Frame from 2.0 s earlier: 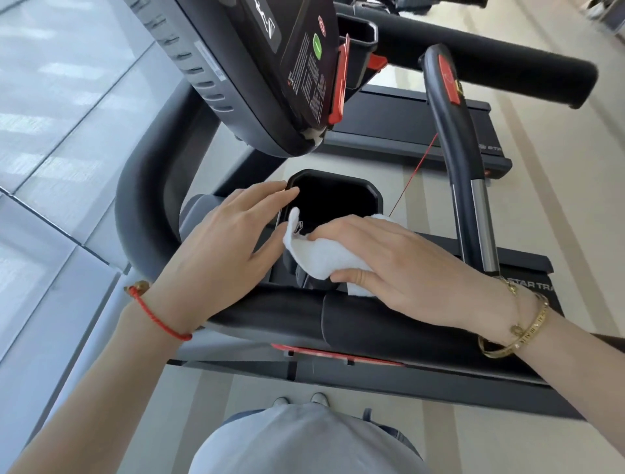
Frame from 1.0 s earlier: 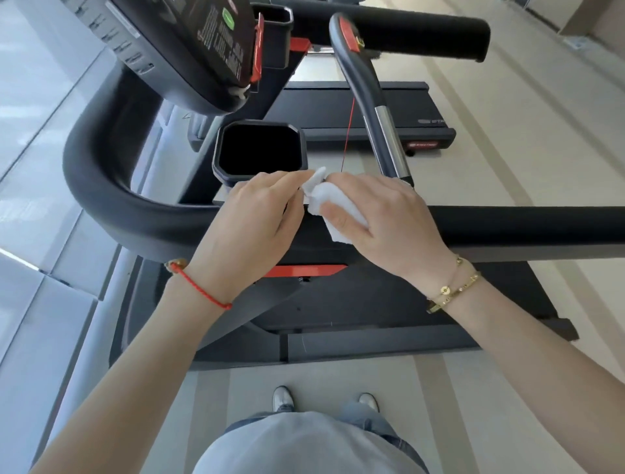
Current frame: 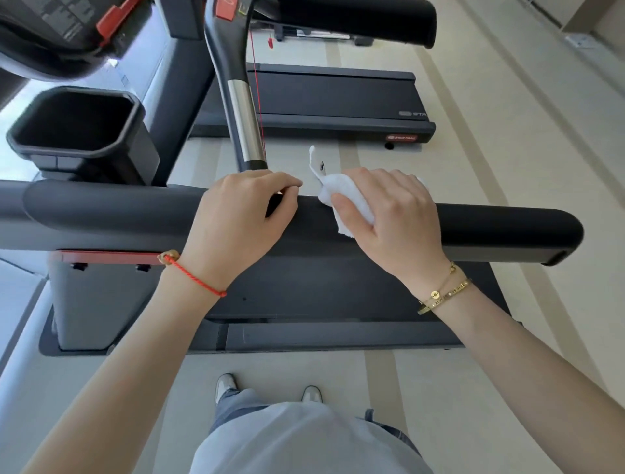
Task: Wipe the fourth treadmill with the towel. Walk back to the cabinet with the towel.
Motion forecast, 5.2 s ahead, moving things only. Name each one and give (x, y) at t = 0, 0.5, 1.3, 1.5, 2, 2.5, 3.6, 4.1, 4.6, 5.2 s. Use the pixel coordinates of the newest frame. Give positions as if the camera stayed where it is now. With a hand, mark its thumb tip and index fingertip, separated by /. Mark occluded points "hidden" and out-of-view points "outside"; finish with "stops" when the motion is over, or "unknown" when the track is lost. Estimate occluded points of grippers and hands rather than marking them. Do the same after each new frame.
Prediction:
white towel: (349, 198) (389, 202) (375, 201) (400, 201) (521, 209) (522, 211) (389, 202) (370, 209) (482, 278) (552, 391)
left hand: (290, 183)/(300, 181) (310, 183)/(315, 197) (311, 184)/(308, 201) (342, 184)/(335, 201) (436, 190)/(425, 205) (454, 188)/(424, 209) (338, 185)/(334, 195) (316, 210)/(314, 209) (409, 262)/(412, 246) (463, 333)/(469, 318)
right hand: (342, 187)/(352, 184) (380, 183)/(382, 193) (356, 190)/(368, 185) (384, 188)/(394, 185) (514, 197)/(510, 192) (530, 201)/(522, 197) (382, 195)/(387, 186) (358, 228)/(368, 188) (465, 306)/(492, 261) (534, 401)/(567, 376)

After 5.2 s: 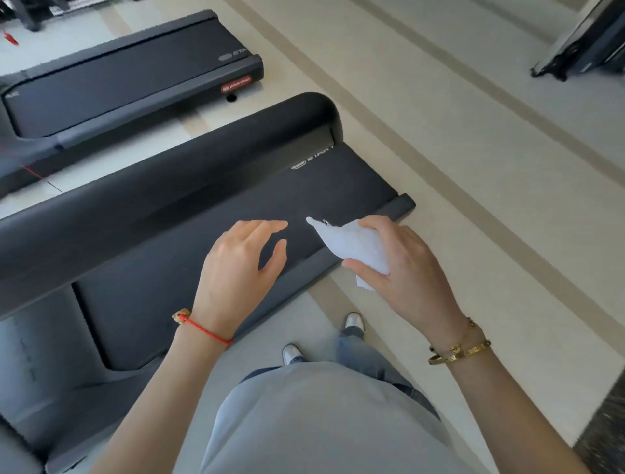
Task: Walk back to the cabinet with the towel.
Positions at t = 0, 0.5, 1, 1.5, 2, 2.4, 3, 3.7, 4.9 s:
white towel: (355, 245) (466, 234) (568, 191) (585, 129) (601, 62) (614, 24) outside outside outside
left hand: (278, 242)/(280, 226) (382, 211)/(383, 200) (485, 163)/(487, 156) (524, 100)/(520, 99) (549, 38)/(544, 42) (565, 9)/(560, 13) outside outside outside
right hand: (347, 261)/(361, 227) (455, 243)/(472, 221) (558, 196)/(569, 181) (576, 131)/(588, 123) (592, 63)/(605, 58) (607, 26)/(617, 21) outside outside outside

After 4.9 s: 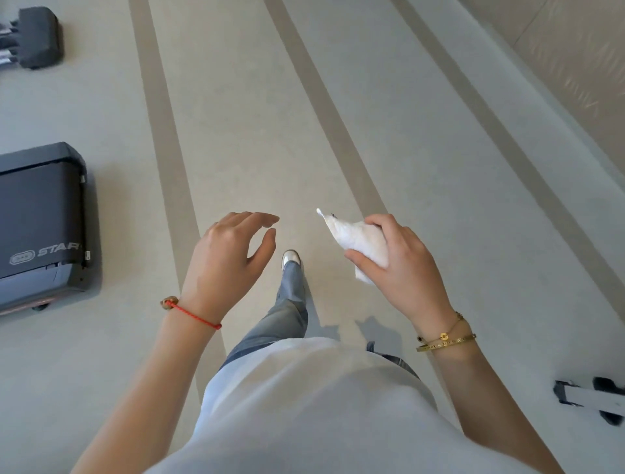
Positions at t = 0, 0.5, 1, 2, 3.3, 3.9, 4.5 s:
white towel: (360, 242) (328, 58) outside outside outside outside outside
left hand: (268, 231)/(273, 224) (251, 37)/(256, 42) outside outside outside outside outside
right hand: (348, 253)/(367, 229) (317, 62)/(333, 49) outside outside outside outside outside

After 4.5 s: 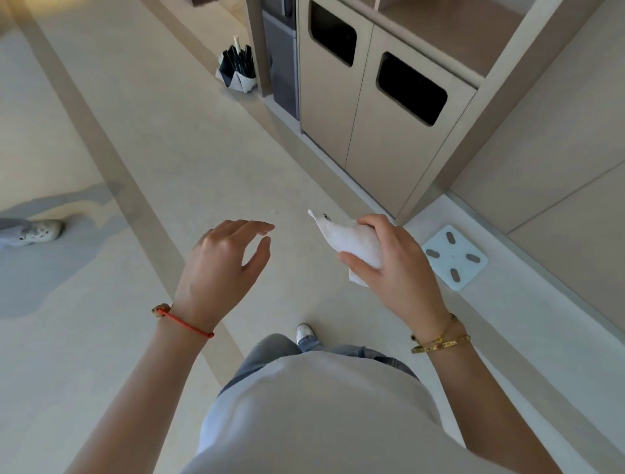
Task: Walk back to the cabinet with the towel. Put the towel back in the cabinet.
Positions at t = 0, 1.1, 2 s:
white towel: (354, 243) (380, 50) (461, 19)
left hand: (263, 237)/(268, 229) (334, 13)/(341, 15) (422, 2)/(428, 1)
right hand: (341, 255)/(360, 227) (369, 52)/(390, 47) (453, 18)/(467, 16)

